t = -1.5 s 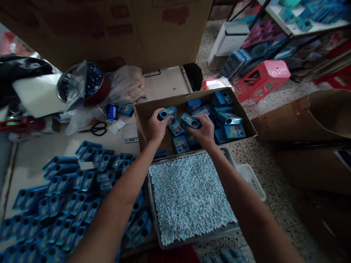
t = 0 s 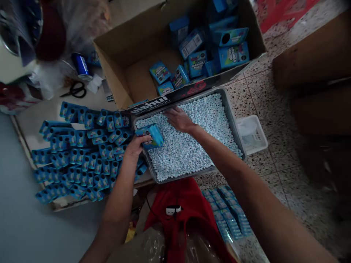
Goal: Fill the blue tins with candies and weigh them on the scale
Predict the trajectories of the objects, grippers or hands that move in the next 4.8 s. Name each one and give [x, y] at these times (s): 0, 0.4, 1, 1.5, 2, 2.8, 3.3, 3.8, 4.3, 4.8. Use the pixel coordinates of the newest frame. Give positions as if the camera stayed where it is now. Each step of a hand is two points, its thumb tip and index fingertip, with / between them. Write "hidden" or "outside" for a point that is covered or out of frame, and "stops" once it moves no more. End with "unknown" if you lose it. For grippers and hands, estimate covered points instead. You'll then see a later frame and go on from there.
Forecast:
blue candy tin: [149, 139] [162, 144] [168, 142] [172, 140] [178, 144] [157, 142] [160, 144] [163, 146] [163, 142] [160, 148]
blue candy tin: [155, 134] [168, 139] [164, 134] [170, 134] [176, 136] [153, 135] [155, 137] [159, 140] [159, 136] [157, 140]
left hand: [153, 138]/[151, 129] [165, 143]/[166, 134] [179, 148]/[162, 132] [181, 147]/[170, 132] [185, 147]/[173, 131] [168, 149]/[152, 134] [169, 149]/[153, 136] [171, 149]/[159, 135] [172, 151]/[158, 133] [169, 154]/[156, 137]
right hand: [167, 120]/[163, 117] [169, 120]/[166, 123] [193, 119]/[181, 122] [199, 124]/[191, 126] [202, 120]/[190, 123] [199, 143]/[203, 139] [177, 133]/[183, 127] [174, 136]/[164, 137] [186, 132]/[188, 127] [170, 132]/[174, 128]

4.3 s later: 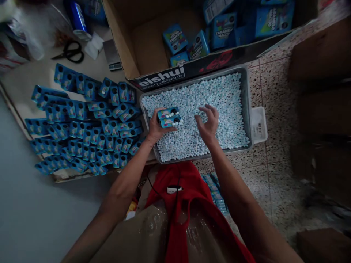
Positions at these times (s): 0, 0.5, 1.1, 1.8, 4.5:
blue candy tin: [171, 122] [167, 128] [170, 126] [168, 129] [101, 192]
blue candy tin: [168, 113] [165, 119] [169, 118] [166, 121] [105, 185]
left hand: [178, 132]/[165, 112] [174, 135]/[162, 116] [174, 129]/[166, 115] [170, 133]/[163, 117] [114, 189]/[90, 190]
right hand: [195, 114]/[197, 109] [175, 114]/[180, 110] [196, 105]/[188, 114] [195, 122]/[192, 121] [176, 160]/[184, 148]

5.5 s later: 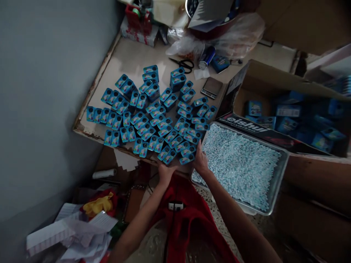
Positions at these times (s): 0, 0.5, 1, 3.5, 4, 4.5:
blue candy tin: [164, 153] [163, 142] [162, 131] stops
blue candy tin: [170, 156] [169, 146] [169, 135] stops
blue candy tin: [187, 159] [183, 145] [182, 138] stops
small digital scale: [212, 88] [212, 88] [212, 88] [187, 154] stops
right hand: [189, 156]/[200, 139] [176, 147]/[194, 128] [185, 142]/[189, 130] [178, 165]/[174, 160] [187, 162]/[187, 155] [198, 163]/[201, 158]

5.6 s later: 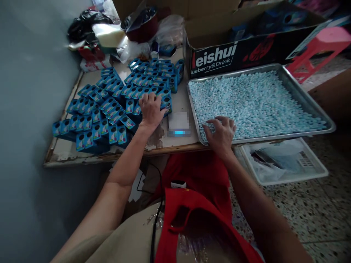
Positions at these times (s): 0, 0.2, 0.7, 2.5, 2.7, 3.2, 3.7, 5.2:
blue candy tin: [165, 107] [166, 105] [166, 101] [180, 116] [180, 116] [184, 106] [192, 104] [175, 113]
left hand: [166, 111]/[163, 102] [166, 111]/[163, 103] [165, 105]/[163, 91] [157, 140]/[158, 138] [166, 135]/[166, 130] [187, 114]/[181, 106] [194, 112]/[188, 103] [180, 121]/[171, 104]
right hand: [205, 124]/[206, 123] [206, 125]/[207, 122] [206, 125]/[207, 122] [213, 109]/[217, 110] [203, 112]/[208, 111] [203, 92]/[208, 93] [217, 86]/[221, 90] [210, 111]/[213, 106]

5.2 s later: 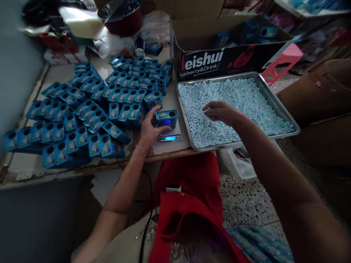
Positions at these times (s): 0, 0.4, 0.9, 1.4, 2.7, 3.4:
left hand: [171, 127]/[161, 108] [156, 130]/[148, 118] [154, 133]/[146, 121] [154, 136]/[148, 124] [156, 130]/[150, 119] [160, 129]/[152, 117]
right hand: [201, 117]/[204, 111] [183, 111]/[184, 109] [182, 109]/[177, 109] [174, 110]/[171, 110] [205, 120]/[204, 119] [191, 105]/[187, 103]

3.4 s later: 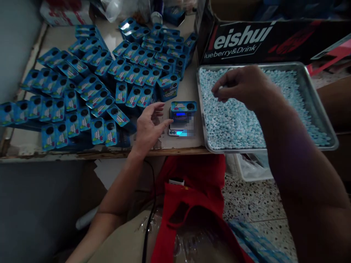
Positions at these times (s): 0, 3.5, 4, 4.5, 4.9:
right hand: [215, 96]/[212, 93] [231, 86]/[233, 76] [235, 106]/[237, 108] unknown

